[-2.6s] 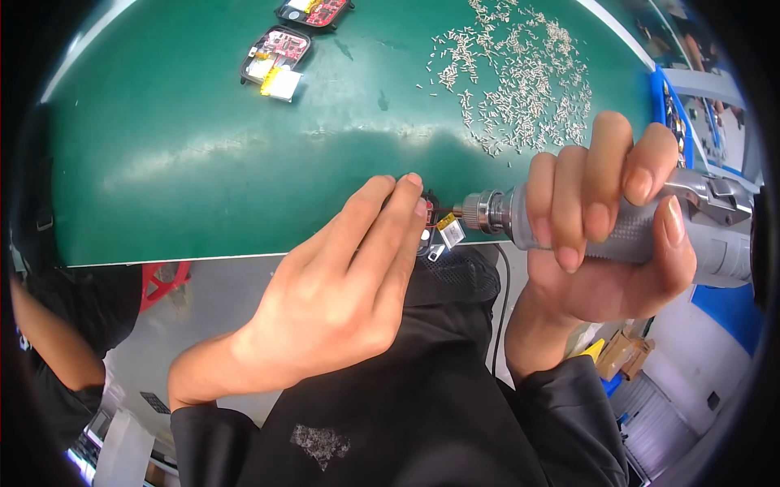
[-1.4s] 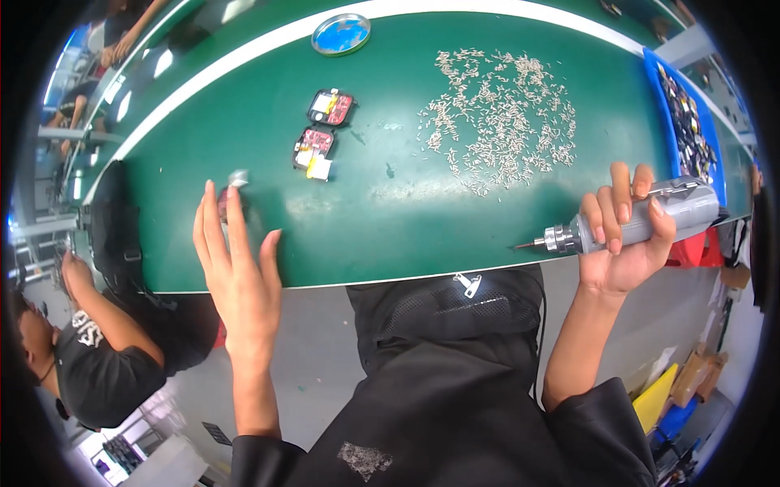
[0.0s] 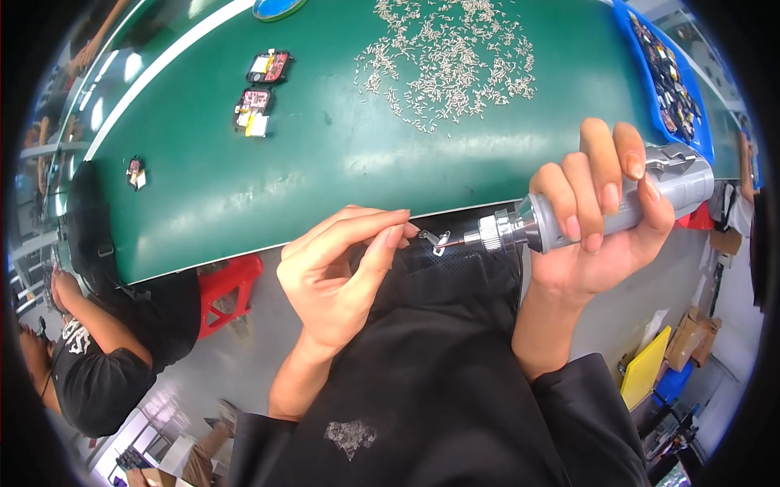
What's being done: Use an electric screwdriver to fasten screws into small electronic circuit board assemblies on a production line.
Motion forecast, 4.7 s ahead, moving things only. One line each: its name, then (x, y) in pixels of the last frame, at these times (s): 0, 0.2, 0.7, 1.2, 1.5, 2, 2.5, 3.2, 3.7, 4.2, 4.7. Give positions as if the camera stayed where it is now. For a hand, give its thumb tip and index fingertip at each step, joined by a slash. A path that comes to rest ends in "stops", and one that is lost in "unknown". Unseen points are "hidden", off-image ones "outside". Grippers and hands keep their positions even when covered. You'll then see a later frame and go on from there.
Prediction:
grey electric screwdriver: (597, 207) (591, 221) (582, 230) (582, 237) (592, 203) (595, 167) (597, 163) (523, 214) (482, 220) (553, 142) (501, 112)
black-cased red circuit board with battery: hidden hidden hidden hidden hidden outside outside (376, 175) (390, 172) (386, 179) (376, 175)
small silver screw: (407, 226) (414, 244) (410, 255) (423, 258) (436, 236) (461, 188) (464, 195) (375, 284) (384, 239) (394, 185) hidden
left hand: (395, 229)/(400, 218) (403, 244)/(406, 236) (400, 249)/(414, 261) (418, 252)/(419, 261) (428, 231)/(429, 242) outside outside (364, 200)/(375, 165) (372, 219)/(378, 178) (369, 225)/(374, 184) (373, 232)/(375, 189)
right hand: (654, 189)/(636, 175) (659, 202)/(641, 187) (657, 217)/(637, 193) (653, 224)/(633, 209) (658, 194)/(639, 181) (613, 154)/(598, 147) (604, 154)/(587, 150) (530, 204)/(508, 204) (435, 217)/(426, 210) (631, 97)/(595, 103) (556, 54)/(520, 64)

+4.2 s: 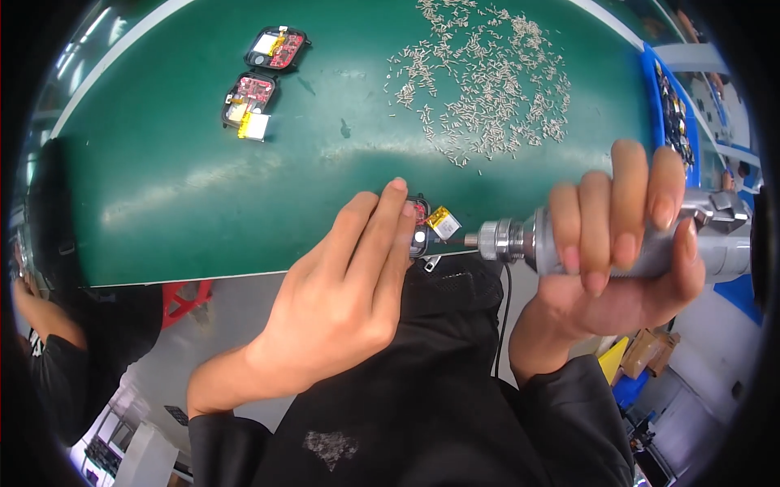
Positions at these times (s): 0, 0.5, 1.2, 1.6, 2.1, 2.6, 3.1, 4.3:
grey electric screwdriver: (615, 240) (577, 196) (619, 164) (609, 214) (616, 217) (617, 226) (611, 292) (627, 244)
black-cased red circuit board with battery: (422, 225) (415, 222) (410, 235) (88, 182) stops
small silver screw: hidden hidden hidden hidden hidden (380, 142) (435, 294) (481, 247)
left hand: (375, 254)/(389, 212) (378, 263)/(388, 218) (367, 265)/(381, 217) (235, 177)/(228, 124) (368, 86)/(376, 72) (372, 151)/(366, 160) (433, 293)/(432, 292) (443, 231)/(451, 230)
right hand: (694, 233)/(662, 219) (657, 172)/(618, 160) (626, 182)/(575, 161) (637, 200)/(625, 191) (631, 209)/(621, 202) (633, 213)/(624, 207) (674, 292)/(663, 270) (666, 236)/(658, 225)

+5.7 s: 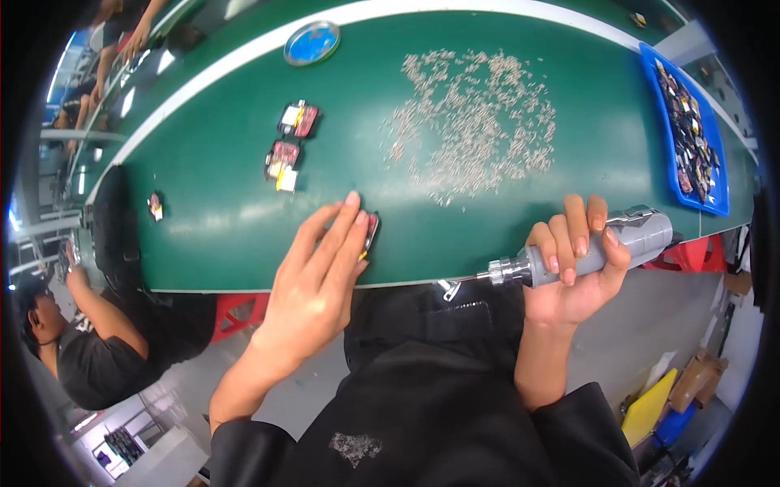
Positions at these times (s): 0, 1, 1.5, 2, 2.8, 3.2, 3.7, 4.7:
grey electric screwdriver: (585, 251) (516, 297) (470, 233) (471, 228) (474, 214) (598, 237) (604, 237) (597, 252)
black-cased red circuit board with battery: (368, 235) (402, 261) (413, 262) (414, 261) (399, 263) (159, 211) stops
small silver screw: (464, 279) (407, 264) (374, 254) hidden hidden hidden hidden hidden
left hand: (350, 258)/(363, 218) (370, 279)/(380, 251) (374, 287)/(380, 257) (376, 286)/(381, 257) (362, 292)/(369, 258) (260, 195)/(252, 157) (366, 139)/(373, 129) (376, 261)/(384, 251)
right hand: (609, 232)/(597, 229) (545, 295)/(517, 284) (532, 185)/(486, 180) (527, 175)/(478, 168) (505, 202)/(444, 192) (632, 214)/(609, 210) (621, 218)/(604, 216) (623, 230)/(606, 226)

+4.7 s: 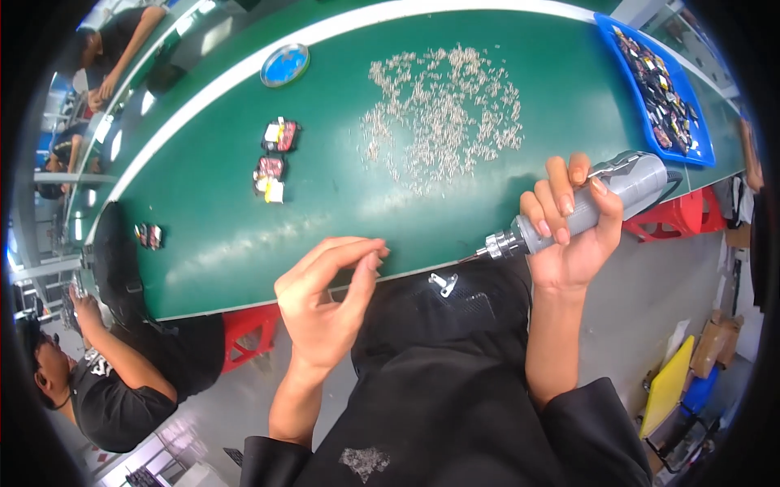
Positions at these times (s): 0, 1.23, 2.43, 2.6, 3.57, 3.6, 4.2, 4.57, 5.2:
grey electric screwdriver: (581, 208) (549, 275) (563, 198) (571, 196) (486, 275) (483, 276) (471, 275) (475, 274) (518, 204)
black-cased red circuit board with battery: hidden hidden (271, 15) (274, 17) (387, 246) (389, 247) (397, 247) (402, 242) (400, 249)
small silver screw: (381, 252) (412, 307) (441, 245) (445, 247) (366, 343) (365, 345) hidden hidden (406, 243)
left hand: (365, 253)/(371, 242) (399, 298)/(417, 313) (268, 29)/(250, 27) (281, 18)/(258, 16) (367, 266)/(378, 229) (370, 266)/(379, 231) (385, 259)/(395, 237) (386, 271)/(391, 238) (390, 285)/(390, 246)
right hand: (603, 182)/(585, 180) (626, 243)/(601, 229) (591, 176)/(571, 174) (585, 181)/(567, 184) (498, 254)/(476, 258) (490, 259)/(468, 263) (444, 267)/(430, 266) (447, 267)/(432, 268) (587, 143)/(545, 150)

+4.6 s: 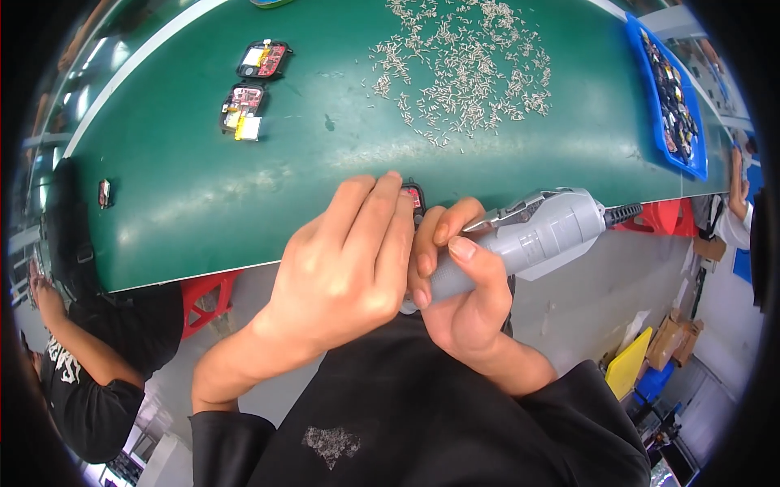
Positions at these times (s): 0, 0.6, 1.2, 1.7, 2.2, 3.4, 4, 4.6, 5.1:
grey electric screwdriver: (500, 250) (588, 180) (538, 156) (522, 155) (636, 178) (613, 217) (602, 265) (601, 252) (597, 191)
black-cased red circuit board with battery: (413, 202) (414, 214) (409, 212) (412, 210) (164, 190) (113, 190) stops
small silver screw: hidden hidden hidden hidden hidden (409, 236) (420, 284) (426, 261) (463, 213)
left hand: (381, 236)/(393, 196) (383, 253)/(390, 205) (378, 255)/(394, 206) (390, 250)/(394, 206) (187, 208)/(168, 164) (394, 234)/(390, 225) (415, 278)/(416, 277) (418, 259)/(415, 261) (341, 28)/(338, 27)
right hand: (468, 239)/(445, 238) (685, 143)/(642, 133) (621, 111)/(580, 116) (526, 148)/(490, 151) (673, 177)/(656, 153) (645, 200)/(630, 191) (683, 260)/(665, 234) (663, 245)/(646, 234) (614, 173)/(601, 170)

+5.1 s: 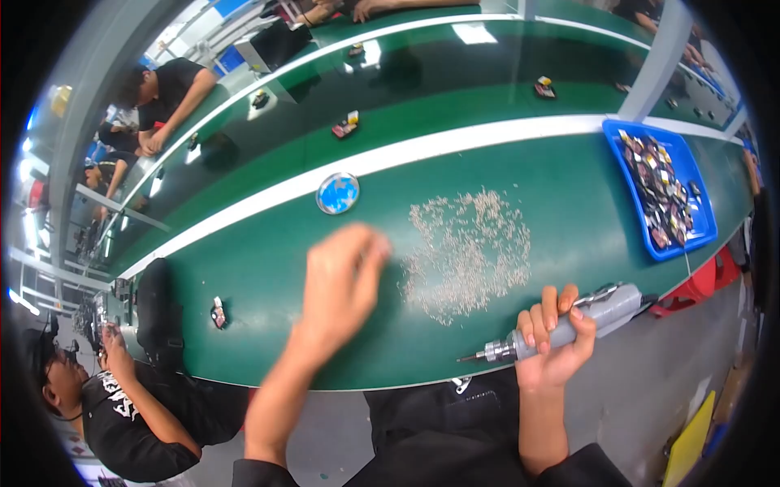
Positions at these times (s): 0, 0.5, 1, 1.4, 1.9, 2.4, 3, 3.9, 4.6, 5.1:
grey electric screwdriver: (564, 326) (565, 316) (558, 336) (492, 377) (470, 385) (479, 385) (500, 349) (434, 350) (566, 320) hidden
black-cased red circuit board with battery: (346, 125) (335, 124) (393, 337) (383, 357) (407, 369) (412, 364) (408, 367) (399, 370) (216, 309) (216, 309)
small silver screw: (459, 360) (459, 362) (423, 397) (395, 421) hidden hidden (418, 365) hidden hidden hidden
left hand: (376, 244)/(374, 241) (338, 129)/(325, 116) (373, 350)/(391, 313) (377, 357)/(387, 339) (403, 377)/(412, 352) (407, 379)/(412, 356) (402, 389)/(412, 363) (408, 384)/(411, 360) (313, 313)/(312, 289) (375, 284)/(388, 271)
right hand: (579, 308)/(567, 309) (571, 311)/(558, 311) (575, 320)/(563, 322) (500, 365)/(487, 366) (449, 383)/(443, 381) (452, 384)/(443, 382) (540, 327)/(515, 326) (435, 351)/(434, 347) (587, 297)/(573, 298) unknown

